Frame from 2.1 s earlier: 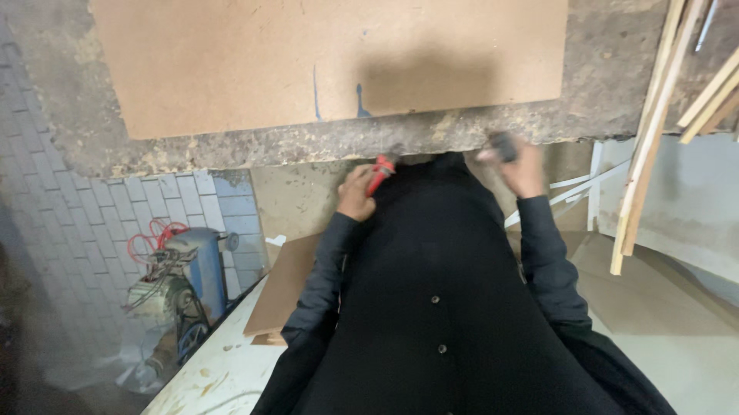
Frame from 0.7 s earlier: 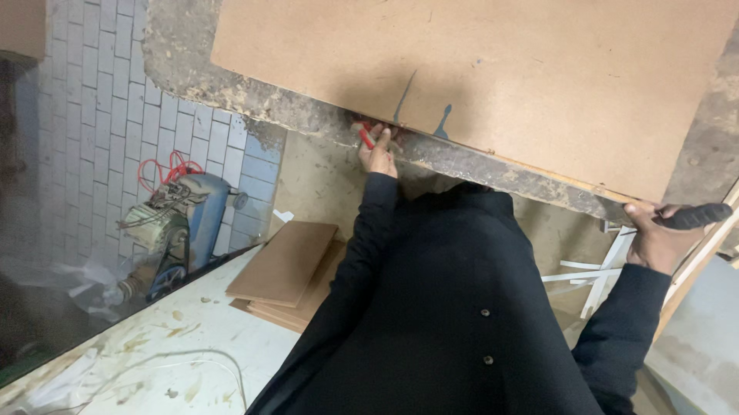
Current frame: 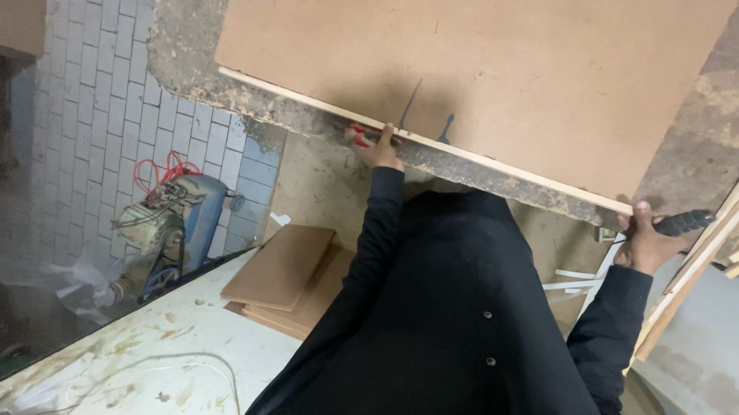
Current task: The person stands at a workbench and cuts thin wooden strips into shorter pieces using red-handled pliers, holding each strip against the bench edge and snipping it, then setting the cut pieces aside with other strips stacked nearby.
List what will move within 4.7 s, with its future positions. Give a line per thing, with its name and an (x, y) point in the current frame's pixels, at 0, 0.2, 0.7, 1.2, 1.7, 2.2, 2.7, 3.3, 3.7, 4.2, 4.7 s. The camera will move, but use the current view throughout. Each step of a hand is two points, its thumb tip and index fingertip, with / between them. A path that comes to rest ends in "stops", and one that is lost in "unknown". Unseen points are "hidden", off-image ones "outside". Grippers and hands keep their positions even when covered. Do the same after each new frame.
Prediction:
red-handled pliers: (360, 135) (356, 137) (359, 157) (417, 169) (455, 181) (479, 192) (498, 182) (518, 178) (528, 177) (511, 184) (504, 194)
black-handled knife: (681, 222) (665, 225) (634, 227) (614, 222) (595, 222) (586, 220) (580, 218) (579, 218) (581, 219) (583, 222) (587, 226)
thin wooden strip: (425, 141) (409, 138) (414, 133) (407, 132) (404, 134) (404, 134) (411, 134) (423, 140) (425, 141) (429, 142) (421, 161)
left hand: (391, 120)/(351, 119) (385, 122)/(342, 118) (366, 174)/(368, 156) (403, 195)/(415, 174) (429, 203)/(445, 181) (451, 212)/(469, 192) (486, 187)/(490, 180) (504, 178)/(510, 169) (513, 183)/(517, 173) (487, 187)/(504, 172) (474, 200)/(489, 190)
right hand: (640, 202)/(669, 214) (621, 206)/(648, 212) (588, 207)/(620, 216) (572, 205)/(597, 212) (556, 207)/(583, 214) (550, 207)/(569, 215) (547, 203)/(565, 214) (549, 207)/(563, 222) (552, 207)/(565, 222) stops

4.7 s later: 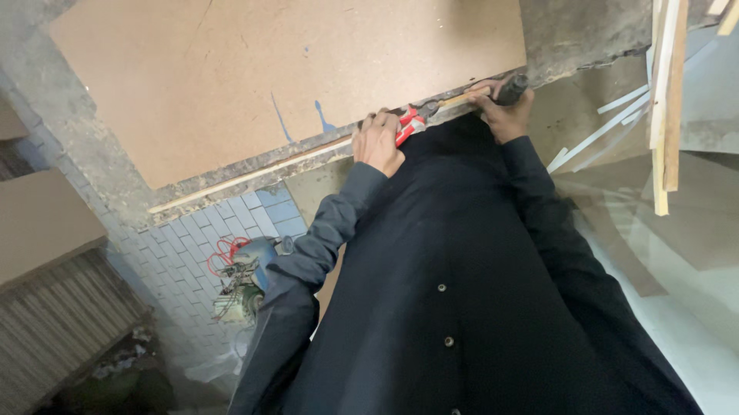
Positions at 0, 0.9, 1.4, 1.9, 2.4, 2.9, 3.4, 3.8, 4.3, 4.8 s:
red-handled pliers: (411, 121) (414, 139) (408, 142) (401, 128) (403, 123) (417, 111) (412, 125) (412, 138) (428, 142) (399, 169)
black-handled knife: (510, 90) (492, 111) (492, 112) (489, 111) (488, 111) (490, 110) (488, 112) (490, 115) (486, 117) (489, 110)
thin wooden strip: (321, 150) (311, 157) (304, 152) (307, 151) (307, 151) (306, 151) (308, 150) (307, 153) (312, 153) (295, 155)
left hand: (390, 146)/(395, 128) (401, 166)/(394, 137) (392, 165)/(393, 144) (393, 140)/(388, 137) (393, 136)/(387, 133) (406, 122)/(400, 101) (392, 136)/(396, 112) (402, 161)/(396, 137) (431, 170)/(422, 143) (390, 192)/(383, 174)
right hand: (471, 94)/(491, 97) (462, 109)/(484, 107) (459, 111)/(478, 105) (460, 110)/(483, 107) (459, 111)/(478, 106) (462, 109)/(482, 105) (461, 112)/(478, 107) (459, 113)/(482, 110) (463, 110)/(479, 108) (458, 111)/(486, 109)

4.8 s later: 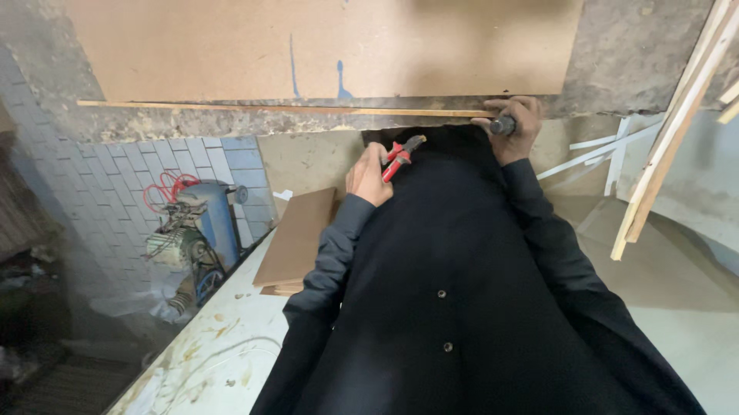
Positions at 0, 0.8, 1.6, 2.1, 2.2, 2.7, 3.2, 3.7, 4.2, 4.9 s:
red-handled pliers: (400, 156) (388, 151) (431, 127) (442, 131) (440, 135) (434, 159) (380, 155) (374, 137) (270, 117) (194, 115)
black-handled knife: (502, 124) (456, 142) (502, 132) (500, 126) (498, 129) (497, 145) (448, 136) (446, 110) (368, 111) (382, 116)
thin wooden strip: (294, 110) (288, 108) (292, 108) (295, 104) (298, 108) (306, 108) (310, 106) (313, 104) (311, 99) (289, 93)
left hand: (383, 176)/(383, 156) (373, 171)/(382, 154) (420, 155)/(427, 132) (433, 160)/(430, 155) (438, 166)/(438, 162) (425, 183)/(432, 172) (373, 184)/(379, 161) (370, 167)/(371, 146) (287, 147)/(276, 133) (207, 136)/(198, 127)
right hand: (473, 116)/(500, 122) (434, 143)/(443, 137) (485, 121)/(503, 125) (483, 116)/(501, 119) (484, 118)/(500, 120) (475, 131)/(494, 131) (426, 147)/(435, 145) (419, 111)/(433, 108) (357, 101)/(369, 103) (369, 95)/(382, 101)

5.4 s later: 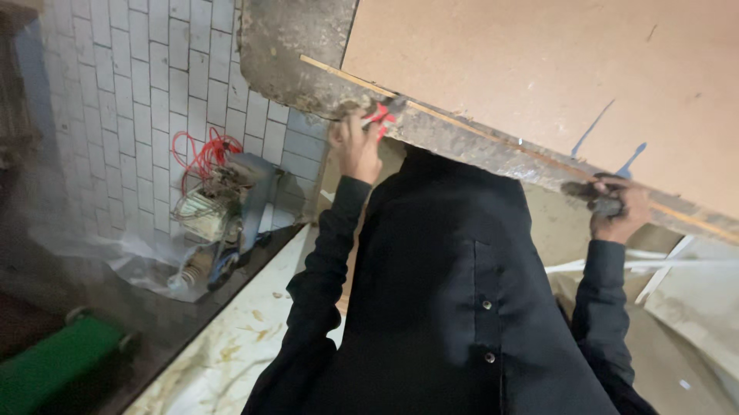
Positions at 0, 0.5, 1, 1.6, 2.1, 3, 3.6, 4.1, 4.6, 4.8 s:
red-handled pliers: (382, 114) (397, 121) (394, 126) (300, 141) (309, 99) (310, 96) (313, 95) (307, 98) (311, 85) (309, 86)
black-handled knife: (605, 205) (517, 177) (518, 172) (534, 179) (430, 141) (426, 149) stops
thin wooden strip: (520, 144) (505, 145) (504, 145) (505, 151) (492, 144) (493, 147) stops
left hand: (370, 145)/(375, 126) (386, 144)/(385, 133) (386, 153)/(389, 143) (301, 151)/(296, 141) (302, 111)/(300, 104) (304, 108)/(296, 98) (299, 96)/(303, 81) (291, 97)/(298, 82) (300, 82)/(298, 74) (294, 80)/(287, 76)
right hand: (601, 181)/(609, 200) (515, 154)/(527, 167) (514, 149)/(527, 164) (522, 159)/(539, 172) (427, 126)/(434, 126) (423, 127)/(431, 132) (424, 134)/(422, 128) stops

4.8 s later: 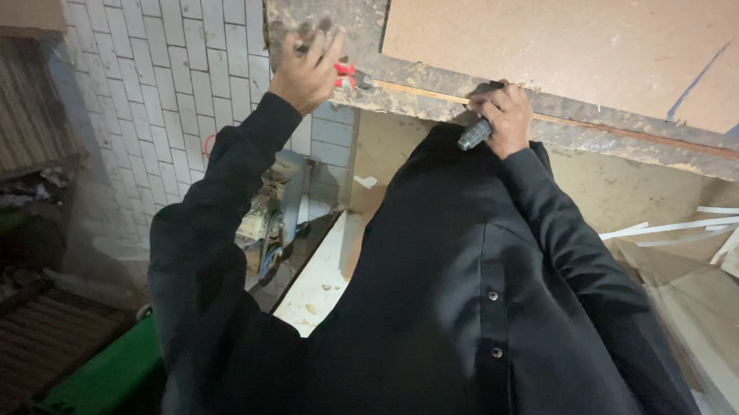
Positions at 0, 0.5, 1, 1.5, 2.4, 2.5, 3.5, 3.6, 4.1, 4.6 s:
red-handled pliers: (343, 75) (345, 77) (341, 72) (346, 71) (345, 96) (345, 98) (316, 18) outside stops
black-handled knife: (475, 134) (475, 131) (471, 133) (470, 133) (471, 134) (473, 134) (481, 126) (486, 115) (423, 85) (407, 12)
thin wooden strip: (557, 120) (552, 118) (549, 120) (548, 119) (549, 119) (549, 119) (580, 118) (596, 118) (618, 124) (650, 145)
left hand: (327, 72)/(319, 68) (332, 82)/(327, 75) (324, 79)/(319, 79) (332, 79)/(325, 76) (335, 124)/(328, 97) (337, 125)/(329, 101) (329, 44)/(300, 2) (365, 36)/outside (427, 101)/(424, 76) (411, 30)/(409, 10)
right hand: (475, 111)/(476, 107) (472, 106)/(476, 106) (466, 106)/(474, 108) (466, 108)/(474, 110) (469, 110)/(470, 106) (471, 113)/(470, 106) (483, 112)/(495, 103) (493, 118)/(503, 100) (590, 126)/(616, 107) (666, 155)/(674, 147)

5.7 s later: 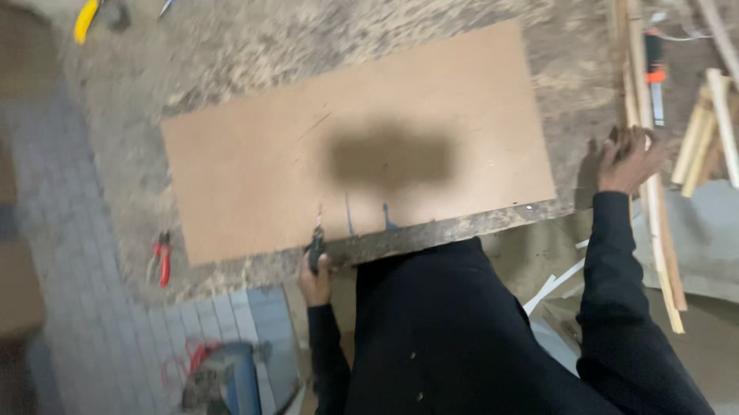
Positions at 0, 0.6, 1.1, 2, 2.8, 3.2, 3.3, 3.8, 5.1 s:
black-handled knife: (315, 248) (329, 251) (332, 256) (399, 217) (406, 214) (406, 215) (406, 215) (404, 217) (451, 213)
large brown fibreboard sheet: (358, 148) (384, 150) (384, 151) (369, 161) stops
left hand: (324, 256)/(318, 250) (335, 252)/(324, 249) (340, 255)/(327, 250) (284, 233)/(292, 245) (300, 231)/(307, 238) (318, 240)/(323, 243) (319, 241)/(321, 243) (306, 244)/(311, 250) (379, 242)/(378, 233)
right hand: (607, 142)/(633, 125) (546, 163)/(568, 147) (559, 166)/(581, 148) (399, 227)/(408, 212) (403, 224)/(411, 210) (402, 223)/(410, 211) (402, 223)/(410, 211) (399, 224)/(407, 212) (436, 216)/(449, 218)

